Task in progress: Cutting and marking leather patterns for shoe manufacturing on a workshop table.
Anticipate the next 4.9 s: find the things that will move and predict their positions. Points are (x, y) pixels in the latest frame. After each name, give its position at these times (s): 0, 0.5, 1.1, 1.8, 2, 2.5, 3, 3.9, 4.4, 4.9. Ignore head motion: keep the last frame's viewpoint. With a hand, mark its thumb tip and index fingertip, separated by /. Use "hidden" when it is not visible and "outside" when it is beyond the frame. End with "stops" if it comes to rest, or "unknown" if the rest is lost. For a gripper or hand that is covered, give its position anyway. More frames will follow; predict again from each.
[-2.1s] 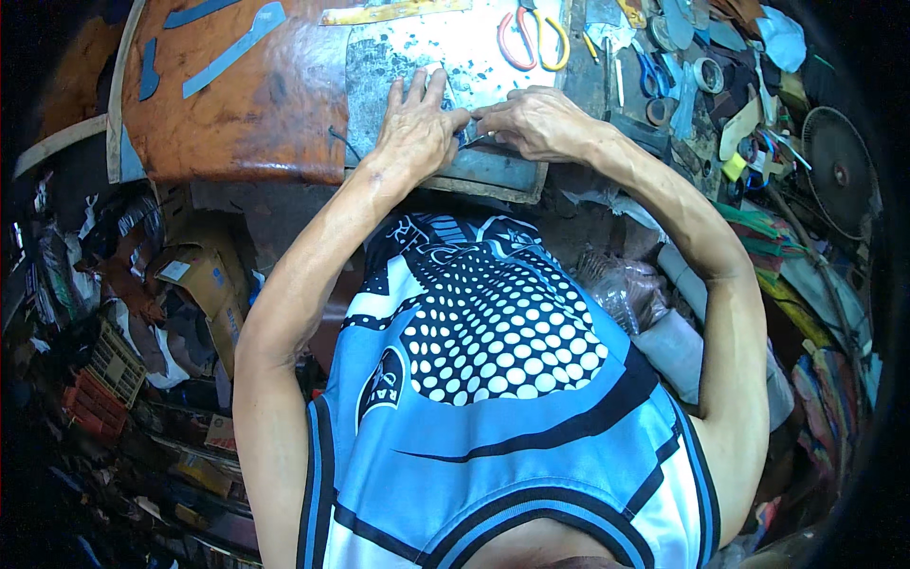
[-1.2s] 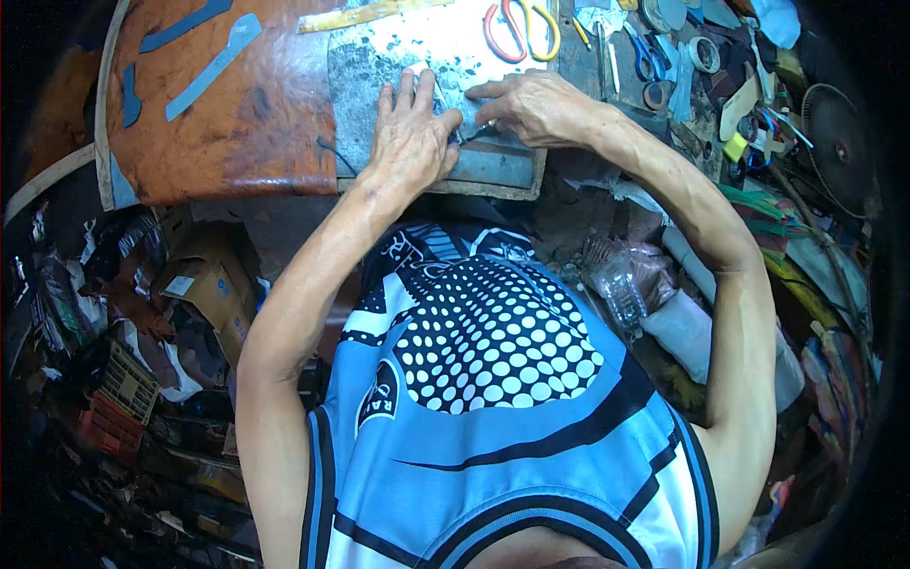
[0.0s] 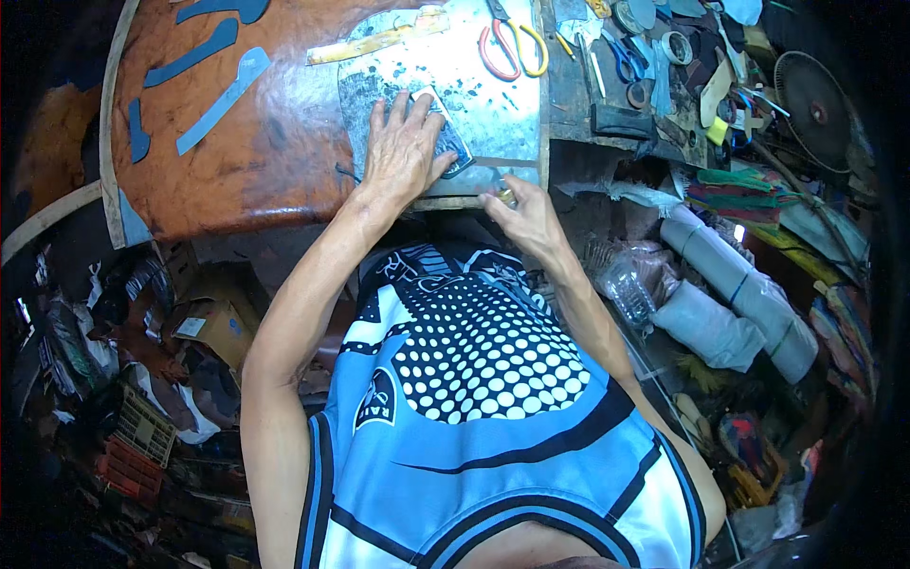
small cutting knife with brass collar: (506, 193) (451, 106) (447, 103) (447, 113) (453, 122) (497, 177) (481, 137) (534, 136) (493, 145) (459, 145)
short white lettered pattern with dark leather backing: (448, 134) (444, 122) (443, 122) (443, 128) (444, 130) (440, 134) (443, 129) (463, 129) (399, 154) (188, 100)
right hand: (487, 194)/(491, 181) (458, 117)/(454, 93) (457, 113)/(453, 92) (456, 124)/(451, 106) (464, 135)/(458, 116) (498, 187)/(499, 165) (460, 147)/(476, 134) (502, 140)/(508, 139) (459, 152)/(465, 153) (426, 146)/(426, 142)

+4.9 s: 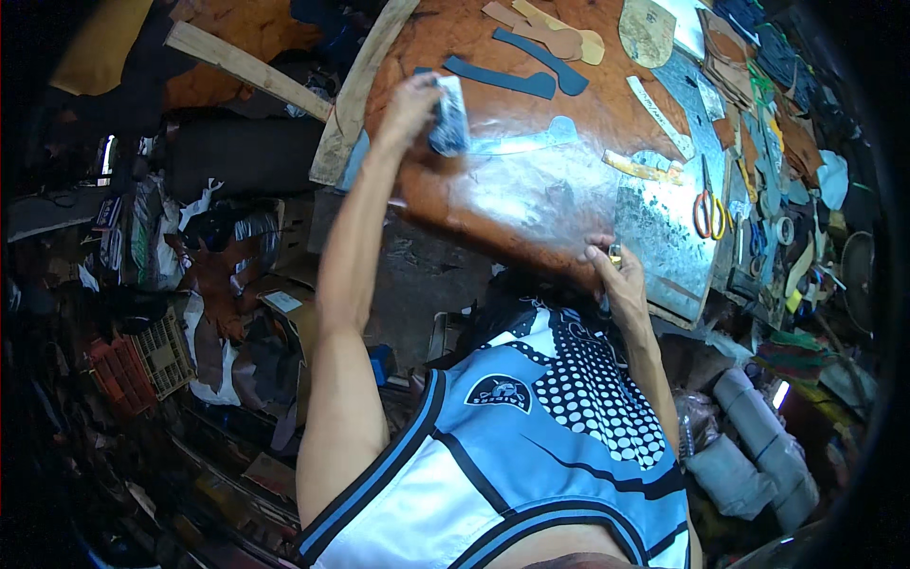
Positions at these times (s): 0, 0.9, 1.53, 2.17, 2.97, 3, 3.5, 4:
small cutting knife with brass collar: (614, 257) (669, 367) (693, 337) (682, 337) (713, 286) (713, 283) (697, 276) (682, 269)
short white lettered pattern with dark leather backing: (449, 115) (388, 85) stops
long yellow pattern strip: (643, 169) (643, 169) (569, 145) (580, 5) (644, 29) stops
left hand: (450, 92)/(446, 78) (643, 361)/(664, 336) (575, 143)/(585, 126) (567, 6)/(559, 3) (684, 246)/(697, 213) (684, 253)/(696, 217) (679, 257)/(686, 223) unknown
right hand: (593, 249)/(590, 244) (682, 355)/(675, 353) (689, 322)/(684, 320) (678, 329)/(677, 326) (704, 295)/(712, 276) (704, 292)/(712, 273) (694, 292)/(698, 272) (691, 291)/(697, 272)

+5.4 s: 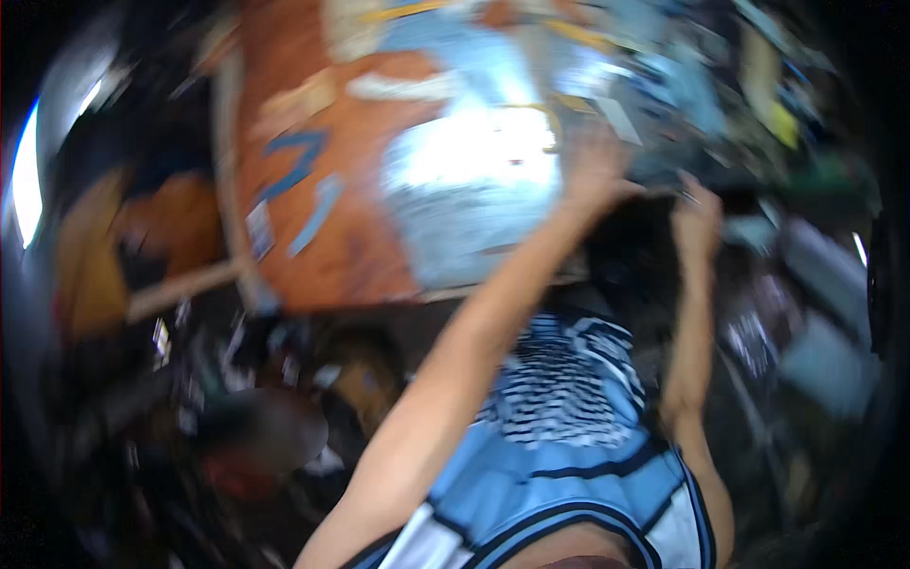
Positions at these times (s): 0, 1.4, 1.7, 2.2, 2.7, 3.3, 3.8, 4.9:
small cutting knife with brass collar: (687, 198) (639, 196) (624, 198) (657, 194) (671, 192) (656, 193) (660, 209) (626, 204)
left hand: (633, 191)/(623, 145) (609, 188)/(598, 152) (607, 190)/(596, 154) stops
right hand: (675, 203)/(668, 180) (647, 212)/(639, 189) (649, 208)/(642, 186) (657, 206)/(652, 186) (658, 208)/(649, 185) (661, 207)/(654, 187) (656, 212)/(662, 188) (639, 207)/(642, 187)

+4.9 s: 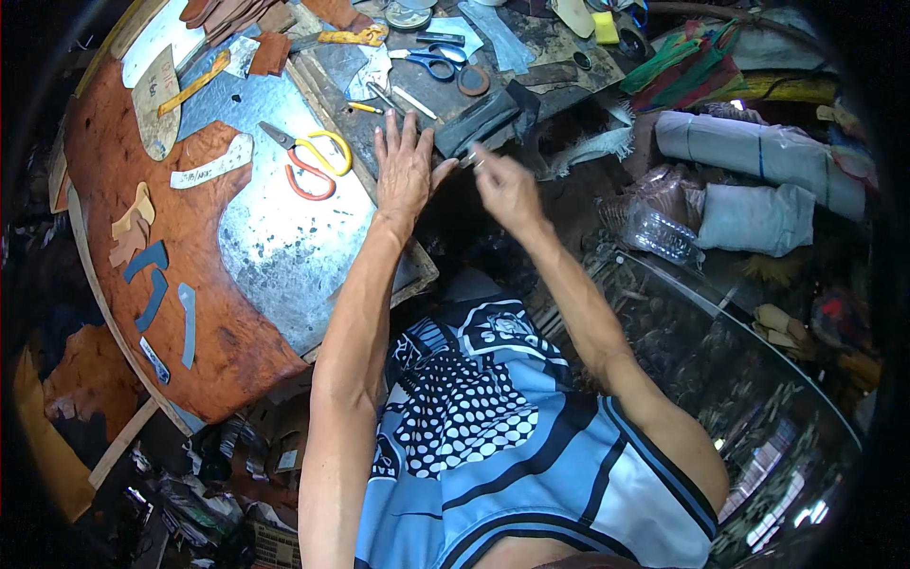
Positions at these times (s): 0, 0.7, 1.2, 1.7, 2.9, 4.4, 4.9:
small cutting knife with brass collar: (475, 162) (473, 172) (482, 155) (502, 141) (487, 154) (519, 141) (466, 162)
right hand: (490, 160)/(486, 138) (484, 164)/(480, 142) (489, 160)/(487, 137) (495, 154)/(492, 133) (484, 168)/(480, 144) (518, 145)/(516, 122) (497, 166)/(482, 149)

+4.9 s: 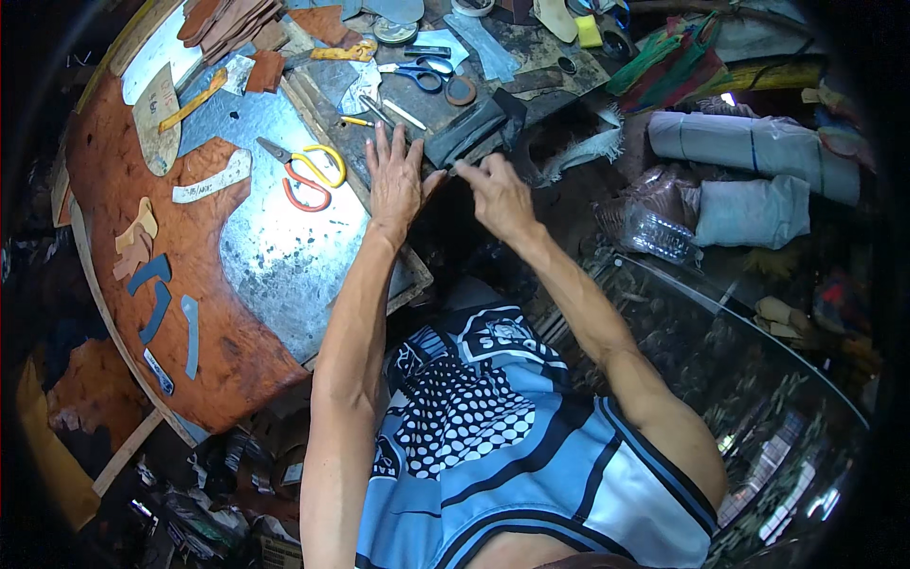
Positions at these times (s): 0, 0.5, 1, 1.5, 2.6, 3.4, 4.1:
small cutting knife with brass collar: (458, 171) (461, 167) (483, 159) (514, 139) (467, 169) (490, 157) (516, 181)
right hand: (487, 173)/(472, 157) (495, 168)/(477, 154) (500, 163)/(482, 148) (521, 147)/(508, 131) (482, 162)/(480, 141) (505, 166)/(491, 145) (520, 162)/(515, 154)

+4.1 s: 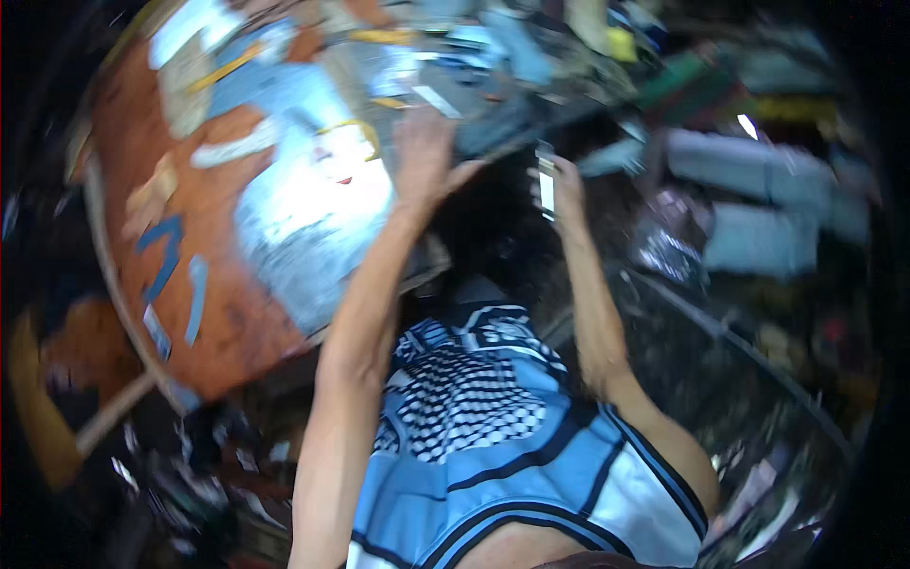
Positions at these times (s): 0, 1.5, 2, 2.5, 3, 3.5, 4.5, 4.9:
small cutting knife with brass collar: (546, 182) (230, 249) (325, 254) (483, 264) (487, 210) (481, 203) (395, 272) (419, 226)
light gray-blue curved leather piece: (196, 300) (181, 334) (204, 318) (337, 253) (339, 203) (321, 201) (258, 277) (230, 256)
dark teal curved leather piece: (164, 273) (164, 273) (164, 273) (166, 265) (310, 246) (314, 239) (333, 252) (317, 235)
left hand: (479, 161)/(458, 120) (182, 323)/(168, 326) (190, 264)/(180, 263) (198, 246)/(200, 250) (366, 269)/(344, 251) (405, 274)/(378, 234) (317, 261)/(312, 224) (297, 258)/(302, 247)
right hand: (553, 164)/(549, 156) (234, 249)/(220, 243) (304, 264)/(311, 250) (448, 259)/(452, 241) (455, 209)/(454, 198) (448, 205)/(443, 191) (384, 280)/(379, 251) (388, 233)/(392, 214)

